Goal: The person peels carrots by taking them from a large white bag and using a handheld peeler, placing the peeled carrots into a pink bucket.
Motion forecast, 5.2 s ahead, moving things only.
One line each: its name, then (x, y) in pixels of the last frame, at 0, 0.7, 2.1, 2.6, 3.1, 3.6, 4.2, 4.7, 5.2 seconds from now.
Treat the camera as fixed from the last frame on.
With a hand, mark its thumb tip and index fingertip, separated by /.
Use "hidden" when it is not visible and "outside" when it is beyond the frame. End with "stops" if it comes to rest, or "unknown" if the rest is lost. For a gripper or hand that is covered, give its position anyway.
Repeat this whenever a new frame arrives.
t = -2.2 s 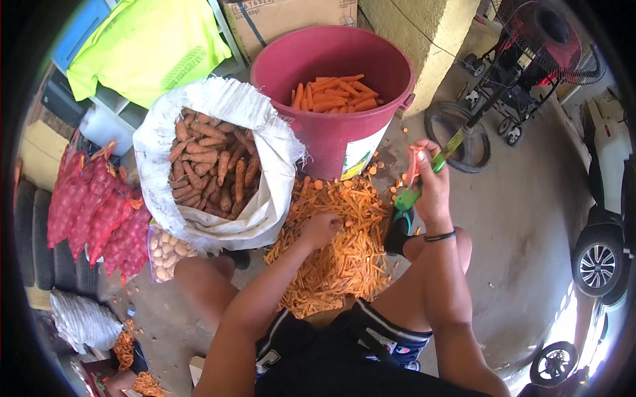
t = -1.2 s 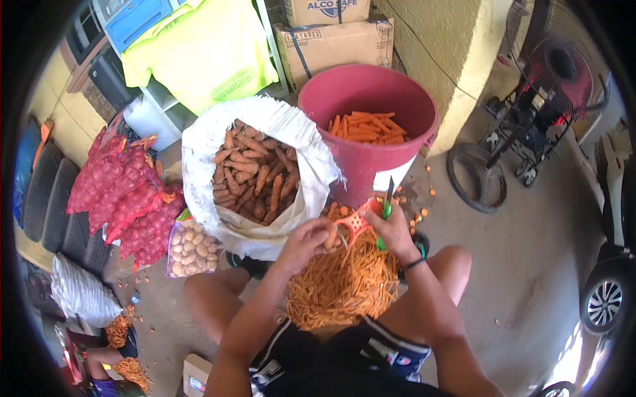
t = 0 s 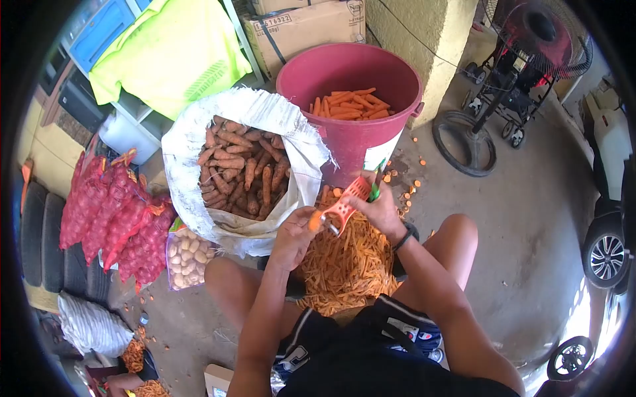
orange peeler: (345, 206) (348, 190) (339, 201) (333, 207) (342, 191) (335, 239) (354, 267) (351, 270) (350, 233)
green-handled knife: (376, 187) (379, 176) (368, 183) (360, 191) (374, 175) (347, 216) (348, 245) (344, 246) (351, 206)
short carrot: (316, 221) (315, 227) (316, 234) (313, 226) (308, 221) (317, 221) (328, 178) hidden hidden
left hand: (315, 234)/(311, 209) (311, 240)/(314, 216) (311, 250)/(307, 218) (308, 237)/(309, 214) (299, 231)/(307, 210) (312, 219)/(317, 222) (315, 174)/(324, 188) (256, 203)/(247, 207) (271, 201)/(275, 192)
right hand: (344, 198)/(353, 176) (342, 199)/(353, 175) (341, 198)/(354, 173) (329, 206)/(339, 178) (341, 189)/(353, 168) (342, 219)/(342, 208) (349, 253)/(349, 248) (347, 256)/(344, 247) (347, 217)/(349, 205)

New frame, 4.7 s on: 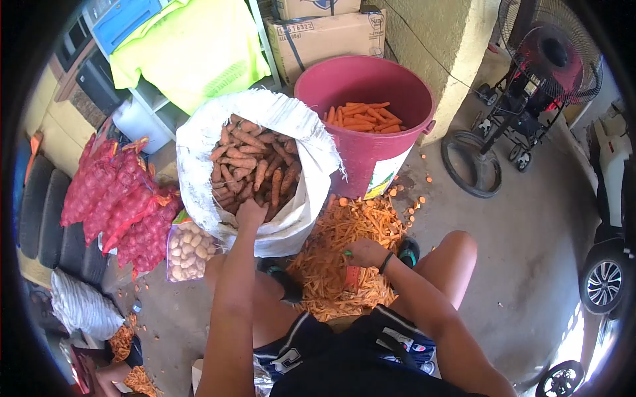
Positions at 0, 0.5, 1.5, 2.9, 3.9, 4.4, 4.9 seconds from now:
orange peeler: (351, 278) (355, 241) (337, 232) (331, 233) (341, 220) (325, 245) (343, 215)
green-handled knife: (347, 254) (358, 215) (358, 212) (354, 218) (367, 206) (349, 228) (369, 200)
medium carrot: hidden (282, 209) (310, 228) (316, 239) (316, 238) (316, 238) (317, 244)
left hand: (265, 203)/(255, 207) (281, 202)/(286, 194) (304, 213)/(312, 206) (315, 221)/(323, 218) (313, 220)/(323, 217) (315, 219)/(323, 217) (314, 225)/(324, 226)
right hand: (349, 264)/(347, 255) (354, 225)/(356, 213) (341, 230)/(345, 211) (337, 230)/(342, 210) (342, 222)/(351, 201) (334, 237)/(341, 216) (349, 211)/(360, 192)

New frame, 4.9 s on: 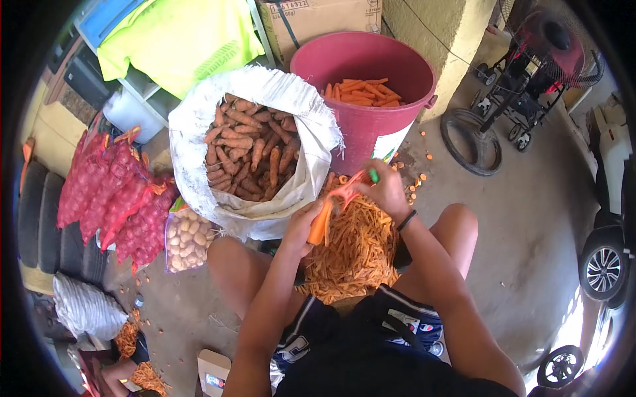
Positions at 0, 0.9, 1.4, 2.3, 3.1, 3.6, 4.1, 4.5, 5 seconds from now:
orange peeler: (347, 192) (347, 184) (327, 225) (340, 199) (327, 227) (357, 244) (355, 256) (355, 255) (353, 246)
green-handled knife: (374, 175) (382, 169) (351, 206) (364, 182) (345, 208) (355, 220) (349, 233) (347, 233) (349, 221)
medium carrot: (320, 222) (319, 219) (317, 215) (322, 226) (323, 209) (335, 211) (348, 60) hidden hidden
left hand: (317, 203)/(327, 204) (312, 200)/(323, 201) (312, 193)/(325, 193) (319, 208)/(328, 208) (331, 206)/(331, 204) (339, 211)/(337, 213) (286, 123)/(284, 119) (272, 196)/(265, 188) (268, 187)/(268, 175)
right hand: (353, 186)/(363, 167) (356, 182)/(369, 162) (339, 212)/(346, 188) (350, 192)/(358, 173) (342, 214)/(347, 207) (357, 228)/(361, 225) (352, 242)/(355, 236) (351, 242)/(352, 236) (349, 233)/(351, 223)

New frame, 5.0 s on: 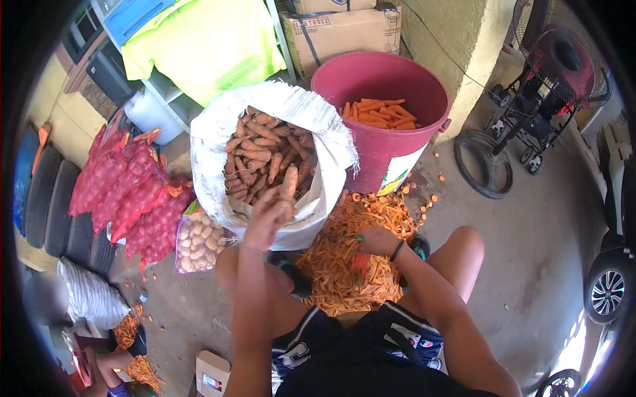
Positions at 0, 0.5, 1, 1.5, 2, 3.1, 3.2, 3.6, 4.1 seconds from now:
orange peeler: (362, 262) (356, 241) (361, 245) (355, 213) (366, 199) (362, 202) (353, 218) (349, 225) (344, 235)
green-handled knife: (359, 238) (367, 217) (367, 221) (379, 200) (397, 188) (393, 190) (379, 207) (374, 209) (365, 219)
long carrot: (287, 192) (331, 225) (331, 227) (335, 235) (335, 236) stops
left hand: (284, 201)/(285, 189) (335, 213)/(337, 212) (332, 214)/(337, 210) (334, 217)/(341, 209) (334, 218)/(343, 213) (329, 218)/(340, 216) (328, 213)/(337, 210) (328, 217)/(337, 213) (328, 219)/(338, 218)
right hand: (359, 249)/(361, 240) (360, 224)/(365, 215) (360, 232)/(364, 218) (360, 212)/(368, 192) (373, 198)/(383, 180) (373, 197)/(385, 181) (354, 222)/(364, 202) (356, 222)/(364, 202) (350, 229)/(358, 208)

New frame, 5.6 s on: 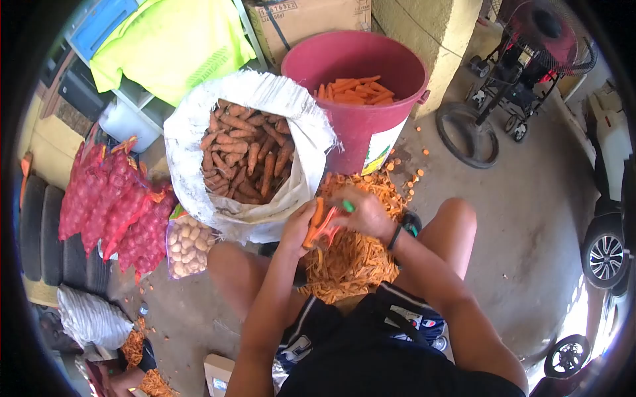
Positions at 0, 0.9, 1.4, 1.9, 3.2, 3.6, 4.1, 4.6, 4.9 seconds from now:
orange peeler: (326, 227) (338, 229) (349, 228) (363, 226) (373, 264) (353, 264) (347, 261) (342, 240) (351, 247)
green-handled knife: (348, 205) (339, 207) (353, 196) (359, 196) (372, 256) (354, 243) (351, 238) (358, 217) (355, 211)
long carrot: (315, 220) (321, 206) (320, 206) (338, 222) (337, 255) (332, 247) (325, 229) (325, 218) (320, 213)
left hand: (313, 199)/(325, 201) (325, 220)/(326, 205) (321, 217)/(318, 207) (340, 235)/(336, 238) (337, 263)/(324, 256) (343, 254)/(331, 245) (332, 221)/(330, 226) (339, 217)/(337, 206) (335, 211)/(332, 201)
right hand: (334, 217)/(336, 193) (341, 215)/(343, 204) (342, 208)/(353, 198) (341, 202)/(352, 211) (340, 253)/(343, 263) (336, 235)/(343, 256) (338, 222)/(331, 235) (348, 202)/(339, 206) (343, 205)/(334, 196)

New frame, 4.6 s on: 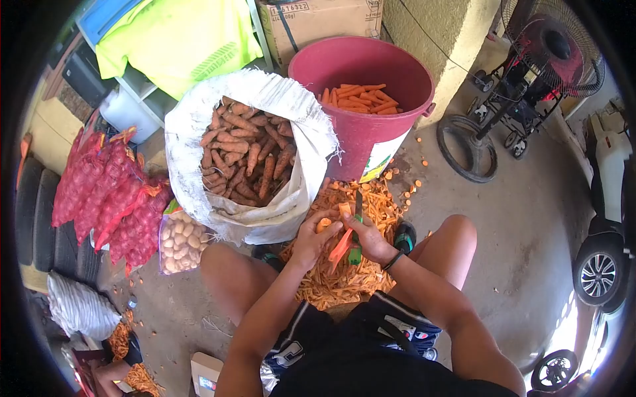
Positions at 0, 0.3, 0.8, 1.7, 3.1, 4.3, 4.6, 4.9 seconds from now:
orange peeler: (340, 248) (348, 256) (354, 264) (369, 267) (341, 229) (324, 237) hidden hidden
green-handled knife: (357, 226) (354, 221) (345, 230) (355, 241) (361, 207) (361, 243) (368, 252) (373, 257)
long carrot: (324, 225) (319, 220) (310, 227) (312, 247) (310, 219) (323, 210) (325, 211) (330, 214)
left hand: (338, 226)/(336, 214) (335, 219)/(332, 209) (331, 232)/(328, 225) (326, 253)/(307, 254) (311, 228)/(307, 209) (327, 216)/(320, 206) (331, 216)/(322, 206) (337, 220)/(325, 212)
right hand: (348, 211)/(338, 214) (343, 214)/(334, 204) (337, 232)/(340, 228) (348, 248)/(362, 245) (347, 218)/(352, 214) (333, 209)/(329, 218) (336, 208)/(330, 226) (343, 209)/(346, 233)

